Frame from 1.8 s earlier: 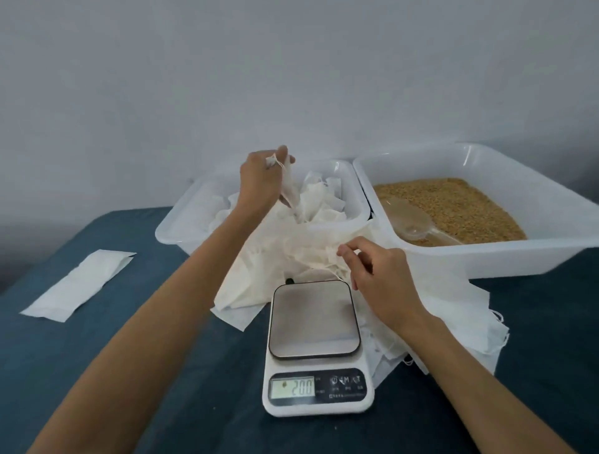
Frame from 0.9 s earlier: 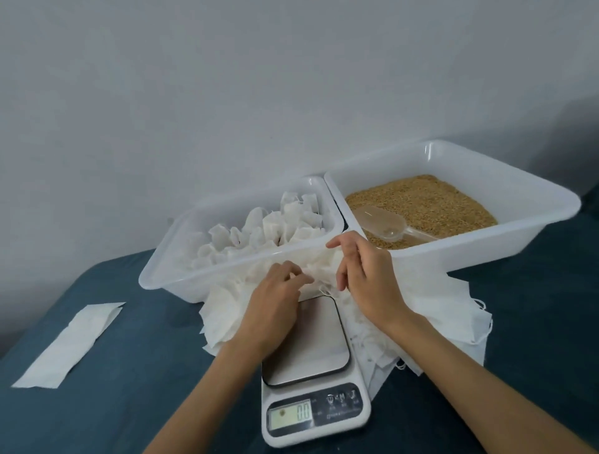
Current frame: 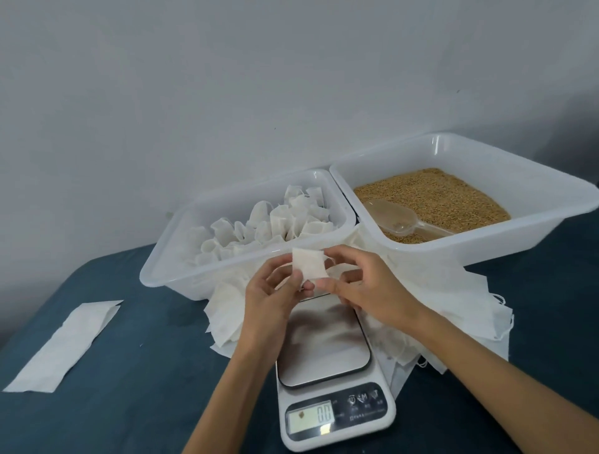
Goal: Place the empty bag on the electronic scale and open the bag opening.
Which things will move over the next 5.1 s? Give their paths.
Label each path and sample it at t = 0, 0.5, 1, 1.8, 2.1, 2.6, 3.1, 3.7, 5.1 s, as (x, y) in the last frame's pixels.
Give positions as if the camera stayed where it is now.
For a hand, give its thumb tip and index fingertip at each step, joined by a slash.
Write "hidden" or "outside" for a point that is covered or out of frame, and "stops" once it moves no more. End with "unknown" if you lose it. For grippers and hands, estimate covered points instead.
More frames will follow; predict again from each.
white drawstring filter bag: (310, 265) (316, 280) (301, 287) (312, 277) (315, 282) (324, 280) (320, 273) (322, 265) (320, 260)
left hand: (300, 271)/(301, 258) (307, 270)/(318, 275) (317, 275)/(309, 256) (299, 270)/(307, 270) (306, 278)/(298, 269) (335, 283)/(325, 275) (311, 276)/(309, 282) (313, 274)/(309, 260) (293, 271)/(295, 254)
right hand: (316, 279)/(318, 254) (323, 266)/(341, 283) (323, 275)/(341, 279) (328, 273)/(332, 279) (327, 271)/(346, 276) (326, 272)/(327, 271) (332, 264)/(338, 265) (332, 255)/(329, 262) (339, 247)/(344, 269)

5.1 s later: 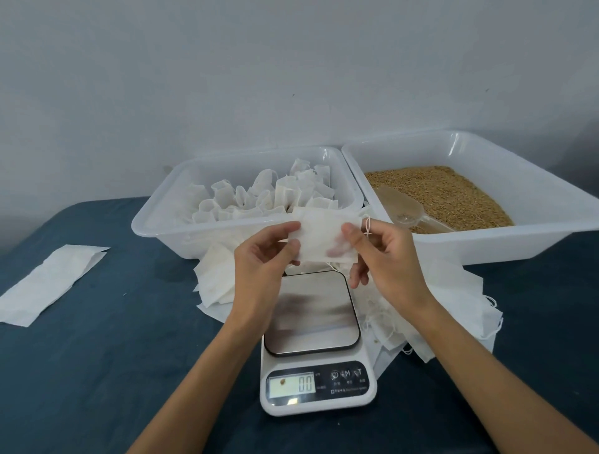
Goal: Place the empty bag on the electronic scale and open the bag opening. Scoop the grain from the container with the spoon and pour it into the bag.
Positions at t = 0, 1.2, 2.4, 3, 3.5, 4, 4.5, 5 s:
white drawstring filter bag: (324, 235) (326, 244) (322, 283) (310, 262) (309, 264) stops
clear plastic scoop: (403, 208) (403, 208) hidden (406, 210) (403, 193) (430, 186) (416, 197) (428, 189)
left hand: (294, 242)/(299, 225) (291, 237)/(297, 232) (363, 283)/(351, 261) (346, 264)/(322, 251) (341, 262)/(322, 255) stops
right hand: (347, 224)/(347, 248) (350, 222)/(373, 259) (288, 229)/(315, 272) (419, 230)/(439, 224) (422, 205)/(437, 212) (460, 194)/(458, 188) (442, 196)/(446, 192) (458, 189)/(464, 188)

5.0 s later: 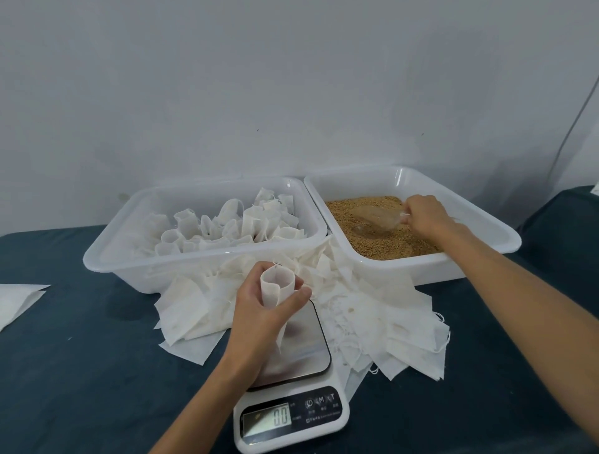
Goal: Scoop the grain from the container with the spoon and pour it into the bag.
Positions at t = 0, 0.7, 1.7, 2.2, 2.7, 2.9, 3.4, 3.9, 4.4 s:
white drawstring filter bag: (277, 291) (284, 294) (289, 302) stops
clear plastic scoop: (381, 217) (359, 207) (334, 250) (328, 255) stops
left hand: (310, 290)/(291, 282) (314, 294)/(299, 285) (322, 299)/(305, 278) (323, 298)/(303, 277) (321, 298)/(300, 279) (321, 298)/(300, 278) (320, 298)/(298, 271) (320, 301)/(298, 270) (321, 304)/(298, 270)
right hand: (406, 218)/(410, 217) (383, 213)/(383, 207) (373, 225)/(358, 211) (366, 228)/(351, 214) stops

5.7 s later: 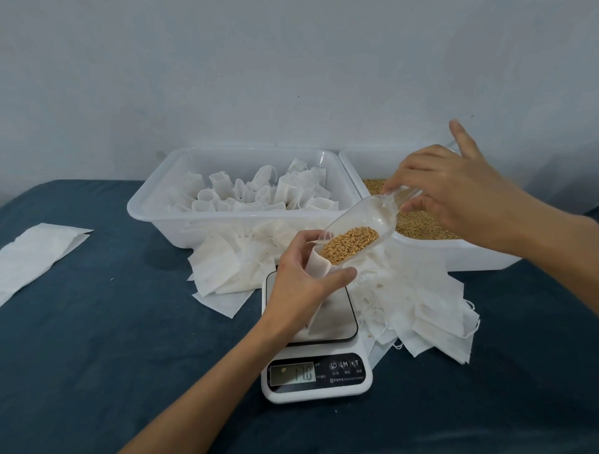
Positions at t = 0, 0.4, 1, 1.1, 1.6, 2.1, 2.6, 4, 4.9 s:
clear plastic scoop: (362, 228) (362, 228) (362, 229) (362, 229) (362, 228) (362, 229) (361, 227) (413, 212) (412, 225)
left hand: (352, 271)/(331, 238) (354, 271)/(331, 237) (352, 271)/(330, 237) (352, 271)/(330, 237) (352, 270)/(330, 237) (354, 271)/(331, 236) (351, 270)/(329, 237) (348, 266)/(328, 235) (319, 246)/(323, 236)
right hand: (409, 206)/(391, 188) (409, 206)/(393, 189) (409, 206)/(392, 189) (409, 206)/(392, 189) (411, 205)/(393, 188) (410, 205)/(393, 188) (409, 206)/(393, 187) (439, 223)/(449, 222) (355, 230)/(350, 234)

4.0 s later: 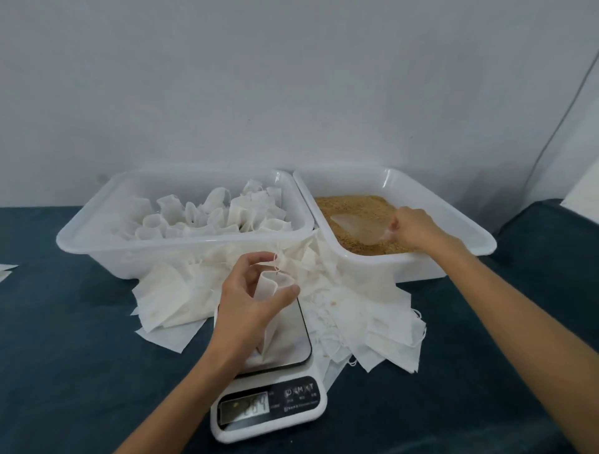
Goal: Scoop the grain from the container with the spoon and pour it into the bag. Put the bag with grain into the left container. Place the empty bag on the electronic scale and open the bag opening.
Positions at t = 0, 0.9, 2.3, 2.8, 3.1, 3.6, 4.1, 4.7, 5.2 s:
white drawstring filter bag: (271, 301) (261, 288) (181, 213) stops
white drawstring filter bag: hidden hidden (194, 298) (187, 293) (189, 290) (273, 267) (288, 265) (284, 264) (275, 278)
clear plastic scoop: (363, 227) (361, 240) stops
left hand: (297, 288)/(278, 257) (270, 269)/(272, 259) (204, 248)/(201, 246) (152, 302)/(138, 322) (170, 295)/(146, 314) (261, 245)/(265, 257) (260, 265)/(268, 268) (256, 267)/(261, 274) (271, 280)/(275, 290)
right hand: (386, 238)/(395, 236) (304, 251)/(299, 255) (314, 238)/(305, 246) (305, 243)/(295, 253) (302, 245)/(294, 255) (285, 263)/(271, 261) (285, 267)/(283, 259) (293, 259)/(293, 257) (267, 280)/(272, 272)

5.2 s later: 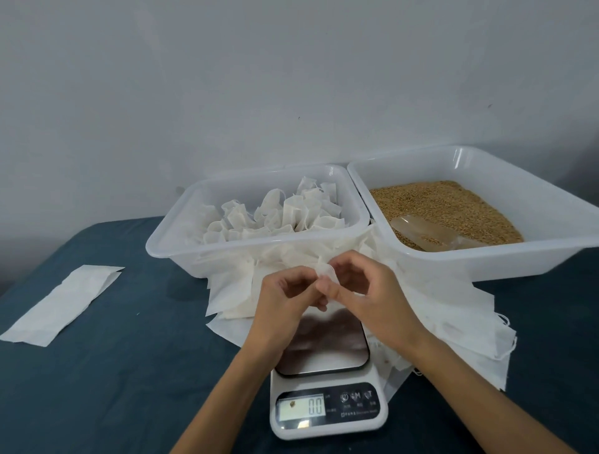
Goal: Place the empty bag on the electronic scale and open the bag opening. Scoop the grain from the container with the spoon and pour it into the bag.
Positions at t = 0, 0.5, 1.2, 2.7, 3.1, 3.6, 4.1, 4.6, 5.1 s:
white drawstring filter bag: (327, 278) (325, 278) (337, 259) (324, 271) (320, 267) (326, 293) (325, 291) (318, 285) (314, 283)
left hand: (324, 280)/(329, 290) (322, 271)/(327, 286) (309, 260)/(307, 250) (297, 264)/(305, 257) (288, 262)/(293, 252) (341, 294)/(344, 272) (362, 296)/(338, 276) (352, 296)/(332, 272) (347, 295)/(330, 272)
right hand: (318, 281)/(324, 272) (319, 278)/(332, 271) (344, 253)/(341, 253) (340, 257)/(361, 289) (347, 252)/(335, 253) (341, 234)/(324, 286) (340, 174)/(350, 218) (442, 246)/(452, 235) (459, 245)/(464, 237)

